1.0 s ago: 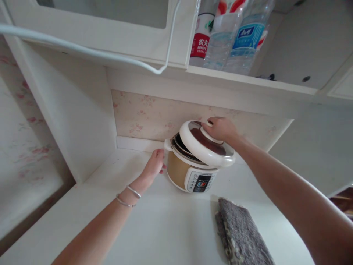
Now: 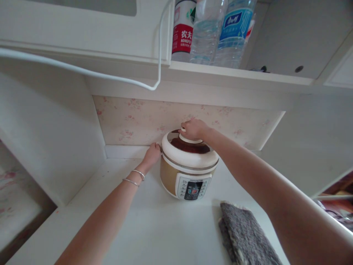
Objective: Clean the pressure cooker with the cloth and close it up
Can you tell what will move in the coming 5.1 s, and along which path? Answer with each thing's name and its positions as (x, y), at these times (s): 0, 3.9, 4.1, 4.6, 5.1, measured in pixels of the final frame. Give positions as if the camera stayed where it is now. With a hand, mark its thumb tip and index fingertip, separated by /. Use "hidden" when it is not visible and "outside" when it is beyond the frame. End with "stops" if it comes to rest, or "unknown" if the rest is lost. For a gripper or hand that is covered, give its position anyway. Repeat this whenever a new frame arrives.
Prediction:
white and brown pressure cooker lid: (190, 148) (199, 155) stops
gray fuzzy cloth: (247, 236) (179, 142) (186, 140) (178, 124) (175, 128)
left hand: (158, 145)/(161, 148) (200, 181)/(206, 172) (200, 165)/(205, 151) (179, 126)/(178, 125) (184, 127)/(179, 130)
right hand: (179, 131)/(184, 130) (186, 131)/(184, 135) (228, 139)/(222, 139) (222, 204)/(219, 207) (219, 206)/(215, 210)

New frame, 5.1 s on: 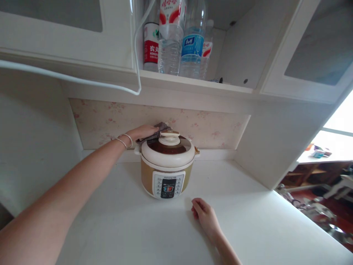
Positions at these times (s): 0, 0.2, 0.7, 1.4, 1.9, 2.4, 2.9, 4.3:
gray fuzzy cloth: (157, 131) (151, 135) (167, 145) (185, 143) (147, 137) (163, 128) (179, 141) (165, 145)
left hand: (162, 128)/(158, 132) (157, 139)/(156, 138) (168, 157)/(165, 155) (199, 158)/(199, 152) (146, 145)/(146, 136) (169, 127)/(169, 127) (184, 155)/(192, 153) (144, 133)/(150, 129)
right hand: (194, 201)/(191, 205) (192, 202)/(190, 207) (191, 206)/(188, 210) (191, 206)/(189, 210) (190, 207)/(187, 212) (190, 206)/(187, 211) (191, 208)/(188, 212) (152, 160)/(160, 144)

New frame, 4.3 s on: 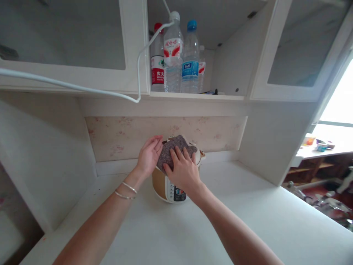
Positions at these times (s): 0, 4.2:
gray fuzzy cloth: (175, 150) (260, 216)
left hand: (157, 141)/(161, 137) (198, 181)/(195, 182)
right hand: (166, 164)/(171, 150) (248, 228)/(253, 217)

